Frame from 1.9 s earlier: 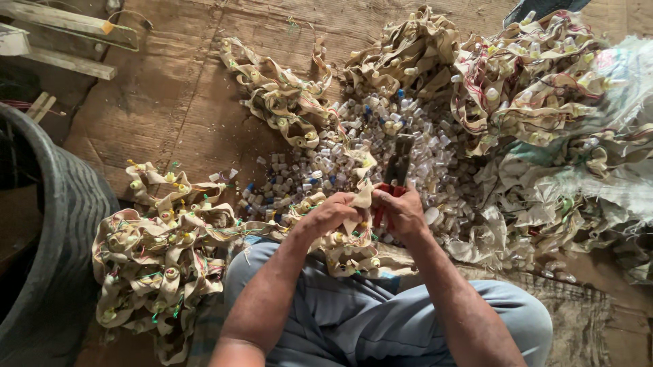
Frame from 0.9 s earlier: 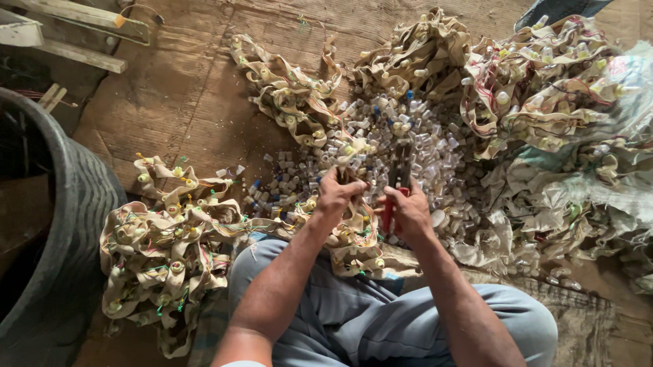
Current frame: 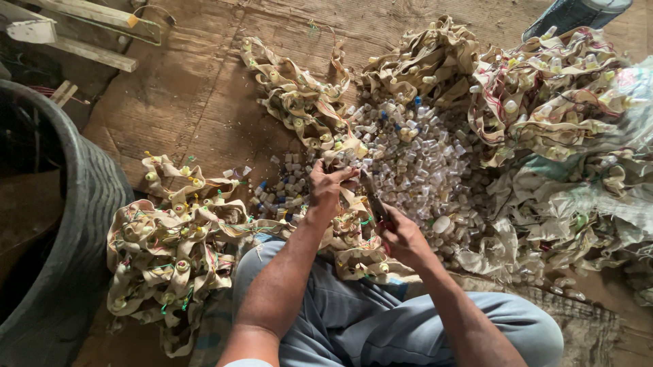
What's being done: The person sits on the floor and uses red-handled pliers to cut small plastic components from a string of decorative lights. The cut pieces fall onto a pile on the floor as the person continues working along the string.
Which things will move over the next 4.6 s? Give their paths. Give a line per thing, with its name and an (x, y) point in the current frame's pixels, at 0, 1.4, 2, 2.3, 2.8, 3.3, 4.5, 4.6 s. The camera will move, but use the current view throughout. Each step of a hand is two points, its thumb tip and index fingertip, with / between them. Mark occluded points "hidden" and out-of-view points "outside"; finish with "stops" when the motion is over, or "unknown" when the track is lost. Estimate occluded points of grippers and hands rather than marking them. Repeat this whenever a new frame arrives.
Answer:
red-handled pliers: (377, 206) (408, 187) (385, 187) (389, 192) (390, 185) (396, 198) (372, 209) (370, 211)
beige strip of decorative lights: (347, 178) (367, 182) (366, 190) (367, 182) (366, 185) (345, 173) (343, 167) (340, 164)
left hand: (349, 168)/(341, 159) (377, 189)/(373, 179) (377, 198)/(374, 194) (378, 199)/(374, 186) (380, 203)/(372, 189) (351, 173)/(341, 168) (340, 175)/(343, 162) (336, 176)/(338, 165)
right hand: (378, 230)/(375, 207) (386, 196)/(395, 192) (389, 206)/(394, 174) (391, 208)/(392, 177) (388, 208)/(391, 175) (388, 209)/(393, 197) (375, 233)/(368, 213) (376, 237)/(368, 219)

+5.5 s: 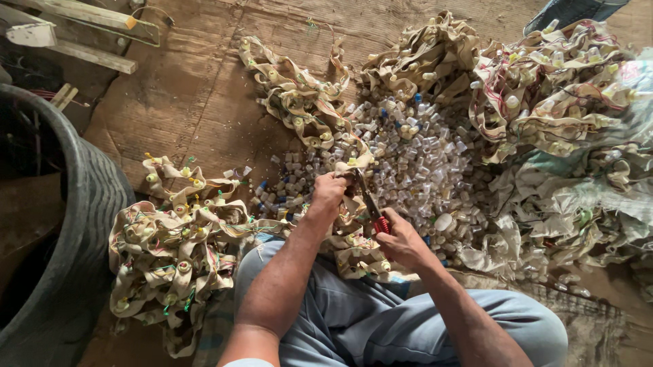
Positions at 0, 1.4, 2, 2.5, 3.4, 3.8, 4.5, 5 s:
left hand: (345, 181)/(347, 177) (346, 196)/(352, 182) (345, 174)/(347, 165) (339, 179)/(350, 172) (345, 174)/(344, 166) (347, 180)/(347, 174) (349, 182)/(353, 166) (348, 177)/(357, 161)
right hand: (376, 236)/(378, 227) (380, 238)/(377, 219) (371, 220)/(372, 235) (382, 226)/(383, 233) (386, 235)/(381, 224) (380, 232)/(376, 215) (379, 236)/(377, 221) (371, 226)/(368, 222)

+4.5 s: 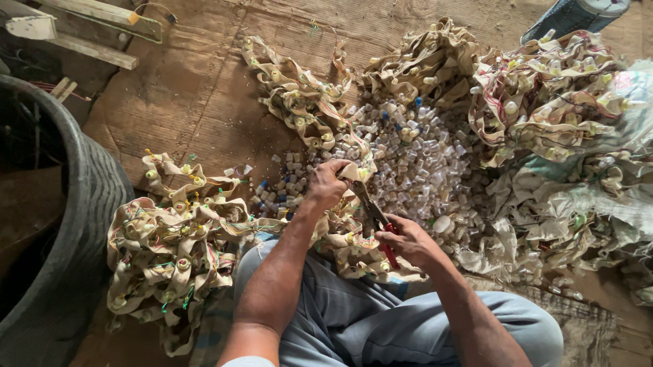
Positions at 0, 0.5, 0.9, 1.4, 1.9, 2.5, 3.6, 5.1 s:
red-handled pliers: (377, 218) (377, 210) (415, 210) (391, 202) (399, 193) (404, 193) (387, 211) (381, 212)
beige strip of decorative lights: (352, 173) (351, 168) (335, 163) (343, 165) (368, 196) (366, 196) (348, 178) (352, 174)
left hand: (349, 182)/(353, 166) (348, 177)/(357, 161) (339, 172)/(336, 160) (347, 168)/(346, 166) (373, 200)/(369, 189) (375, 195)/(365, 174) (359, 170)/(362, 168) (363, 181)/(364, 171)
right hand: (379, 235)/(376, 220) (371, 225)/(368, 221) (404, 201)/(404, 219) (387, 207)/(385, 215) (381, 198)/(389, 190) (387, 195)/(392, 191) (384, 217)/(383, 210) (371, 224)/(381, 242)

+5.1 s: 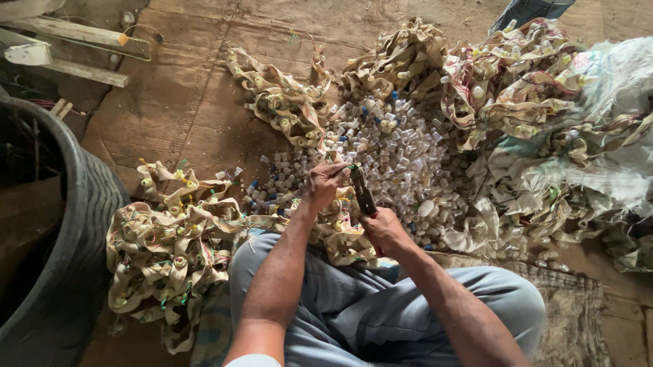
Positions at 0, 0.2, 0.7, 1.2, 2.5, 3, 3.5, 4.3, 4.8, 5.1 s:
red-handled pliers: (365, 201) (375, 197) (383, 198) (387, 184) (391, 188) (383, 190) (384, 191) (374, 199) (377, 189) (367, 194)
beige strip of decorative lights: (337, 168) (326, 165) (331, 165) (358, 184) (348, 181) (347, 180) (350, 179) (329, 165) (319, 159) (315, 155)
left hand: (347, 174)/(348, 165) (330, 157)/(334, 158) (342, 169)/(337, 180) (366, 213)/(362, 210) (358, 188)/(348, 179) (361, 185)/(345, 166) (364, 188)/(350, 170) (344, 170)/(326, 151) (334, 164)/(315, 147) (328, 159)/(307, 140)
right hand: (357, 213)/(368, 229) (363, 204)/(369, 218) (379, 200)/(378, 208) (369, 192)/(379, 187) (376, 185)/(377, 188) (373, 186)/(376, 188) (371, 186)/(378, 185) (368, 209)/(371, 200) (375, 198)/(372, 194) (373, 215)/(366, 204)

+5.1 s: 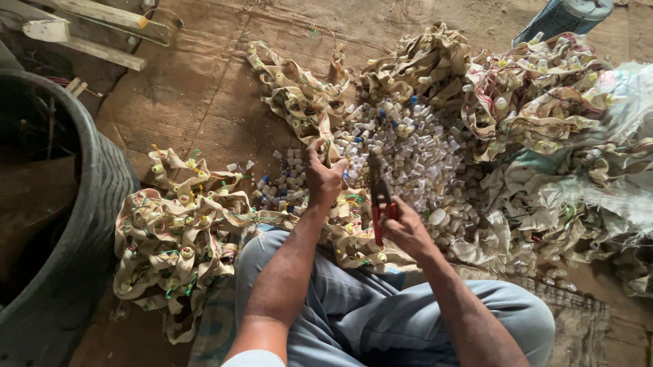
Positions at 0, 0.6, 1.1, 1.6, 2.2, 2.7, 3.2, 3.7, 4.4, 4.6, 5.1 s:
red-handled pliers: (381, 198) (370, 202) (378, 201) (379, 202) (374, 202) (377, 202) (375, 202) (377, 202) (377, 204) (380, 201) (404, 198)
beige strip of decorative lights: (331, 155) (338, 158) (344, 161) (343, 160) (340, 159) (333, 156) (337, 157) (341, 159) (342, 159) (340, 160) (322, 171)
left hand: (344, 160)/(324, 140) (350, 161)/(333, 142) (352, 173)/(347, 143) (346, 170)/(347, 144) (343, 168)/(347, 145) (342, 166)/(330, 141) (343, 165)/(335, 141) (348, 171)/(342, 146) (350, 171)/(342, 146) (349, 168)/(340, 145) (320, 165)/(326, 162)
right hand: (385, 220)/(379, 208) (376, 227)/(367, 209) (391, 221)/(386, 199) (388, 219)/(384, 195) (376, 216)/(377, 207) (374, 215)/(374, 213) (380, 219)/(382, 204) (383, 219)/(383, 202) (384, 217)/(379, 213) (376, 214)/(371, 217) (395, 199)/(397, 206)

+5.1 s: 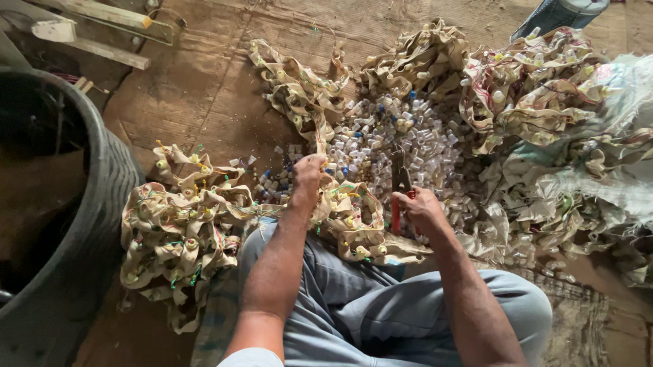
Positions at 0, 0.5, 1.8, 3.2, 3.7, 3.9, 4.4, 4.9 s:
red-handled pliers: (401, 190) (382, 212) (387, 224) (369, 203) (371, 203) (370, 201) (391, 196) (399, 225)
beige strip of decorative lights: (321, 165) (338, 175) (340, 181) (328, 167) (330, 164) (329, 162) (332, 169) (370, 191)
left hand: (319, 159)/(325, 157) (350, 192)/(346, 181) (360, 188)/(361, 191) (346, 167)/(346, 167) (345, 171)/(327, 166) (346, 173)/(348, 169) (344, 188)/(351, 182) (374, 219)/(378, 215)
right hand: (393, 192)/(395, 199) (378, 211)/(382, 212) (387, 181)/(381, 177) (368, 221)/(371, 224) (370, 220)/(379, 214) (366, 217)/(363, 221) (387, 203)/(389, 211) (389, 191)/(382, 185)

